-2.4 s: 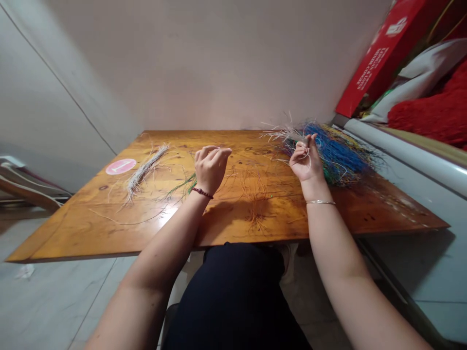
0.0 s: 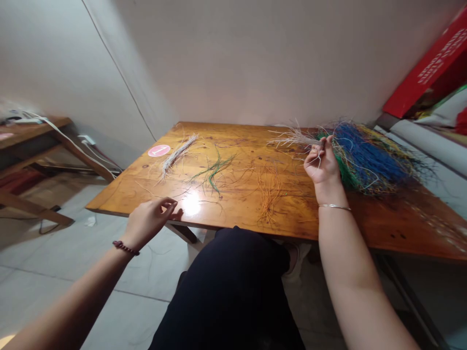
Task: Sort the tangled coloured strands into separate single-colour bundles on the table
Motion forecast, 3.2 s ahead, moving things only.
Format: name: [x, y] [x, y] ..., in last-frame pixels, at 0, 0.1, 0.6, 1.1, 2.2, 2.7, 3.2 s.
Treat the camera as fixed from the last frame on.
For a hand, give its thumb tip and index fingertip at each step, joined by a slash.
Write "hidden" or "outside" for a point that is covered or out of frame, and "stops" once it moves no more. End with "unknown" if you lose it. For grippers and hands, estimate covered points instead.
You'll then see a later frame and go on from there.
white strand bundle: [315, 143] [313, 143] [301, 146] [291, 151] [262, 122] [162, 126] [184, 141]
left hand: [178, 205]/[175, 208] [180, 206]/[177, 209] [181, 203]/[178, 203] [253, 174]/[254, 167] [240, 141]/[238, 150] [162, 129]/[163, 140] [188, 134]/[186, 134]
right hand: [320, 136]/[325, 140] [320, 136]/[323, 140] [318, 136]/[316, 141] [299, 141]/[293, 147] [285, 152]/[276, 154] [278, 155]/[273, 157] [273, 157]/[270, 159]

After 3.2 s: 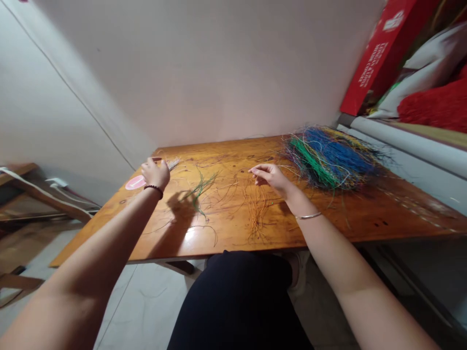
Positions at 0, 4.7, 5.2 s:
white strand bundle: [162, 169] [146, 188] [146, 188]
green strand bundle: [312, 162] hidden [417, 35]
left hand: [164, 162]/[163, 162] [184, 169]/[178, 161] [184, 169]/[179, 161]

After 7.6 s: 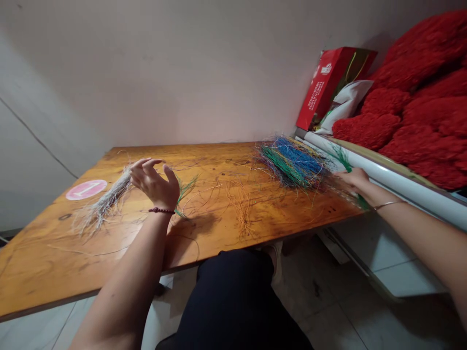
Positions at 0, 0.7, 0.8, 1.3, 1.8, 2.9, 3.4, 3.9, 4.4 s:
green strand bundle: [352, 175] [388, 138] [382, 134] [342, 134] [281, 156] [284, 153] [292, 149] [281, 155] [285, 151]
right hand: [334, 173]/[341, 177] [357, 143]/[356, 144] [356, 143]/[353, 142] [328, 136]/[319, 147] [276, 153]/[284, 154] [282, 155]/[285, 157] [287, 150]/[284, 153] [280, 162]/[285, 162] [283, 159]/[288, 160]

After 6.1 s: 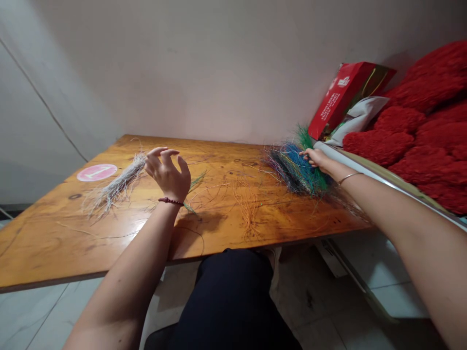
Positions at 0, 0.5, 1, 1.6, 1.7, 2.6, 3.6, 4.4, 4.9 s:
green strand bundle: [312, 156] [322, 142] [342, 117] [377, 71] [375, 70] [272, 133] [264, 139] [255, 131] [252, 127]
thin olive strand: hidden hidden hidden hidden hidden hidden hidden [204, 115] [189, 96]
left hand: [180, 161]/[179, 155] [180, 161]/[178, 155] [180, 161]/[178, 155] [179, 160]/[178, 154] [178, 160]/[177, 154] [192, 163]/[192, 145] [193, 157]/[196, 161] [205, 161]/[207, 148] [205, 158]/[208, 164]
right hand: [304, 153]/[301, 157] [312, 140]/[309, 147] unknown

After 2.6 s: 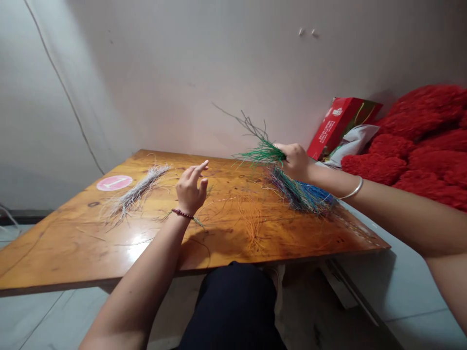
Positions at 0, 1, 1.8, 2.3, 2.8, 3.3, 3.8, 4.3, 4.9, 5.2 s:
green strand bundle: [276, 155] [269, 159] [262, 152] [259, 149] [285, 163] [291, 174] [304, 177] [287, 178] [284, 181] [285, 181]
thin olive strand: hidden hidden [219, 138] [208, 124] [209, 136] [194, 183] [152, 237] hidden hidden hidden
left hand: [206, 178]/[207, 163] [206, 173]/[208, 176] [217, 176]/[218, 165] [217, 174]/[218, 179] [190, 167]/[192, 171] [190, 181]/[186, 188] [157, 240]/[151, 245] [201, 217]/[195, 218] [224, 215]/[221, 216] [224, 214]/[221, 213]
right hand: [274, 160]/[274, 160] [271, 166]/[268, 166] [256, 157]/[264, 162] [251, 151]/[261, 161] [279, 159]/[274, 174] [288, 169]/[280, 182] [312, 169]/[306, 178] [291, 163]/[289, 178] [289, 164]/[285, 179] [288, 165]/[285, 180]

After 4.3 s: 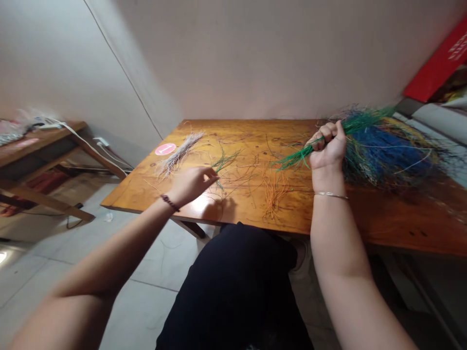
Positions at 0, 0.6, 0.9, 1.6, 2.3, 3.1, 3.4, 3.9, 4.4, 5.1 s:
green strand bundle: [332, 135] [327, 140] [328, 140] [326, 143] [325, 143] [323, 143] [324, 140] [320, 130] [319, 134] [322, 131]
single dark green strand: hidden hidden hidden [248, 166] [243, 157] [238, 119] [270, 105] [320, 122] [322, 123] hidden
left hand: [217, 179]/[214, 180] [245, 180]/[243, 181] [245, 179]/[244, 178] [242, 170]/[239, 175] [246, 158]/[243, 157] [242, 134]/[239, 136] [273, 103]/[269, 115] [318, 131]/[309, 137] [317, 102]/[309, 121] [299, 122]/[297, 134]
right hand: [342, 110]/[335, 137] [339, 113]/[329, 139] [337, 115]/[329, 140] [339, 118]/[329, 141] [338, 119]/[328, 141] [334, 118]/[326, 140] [339, 109]/[326, 137] [319, 114]/[311, 135] [313, 121]/[313, 139] [315, 121]/[313, 137]

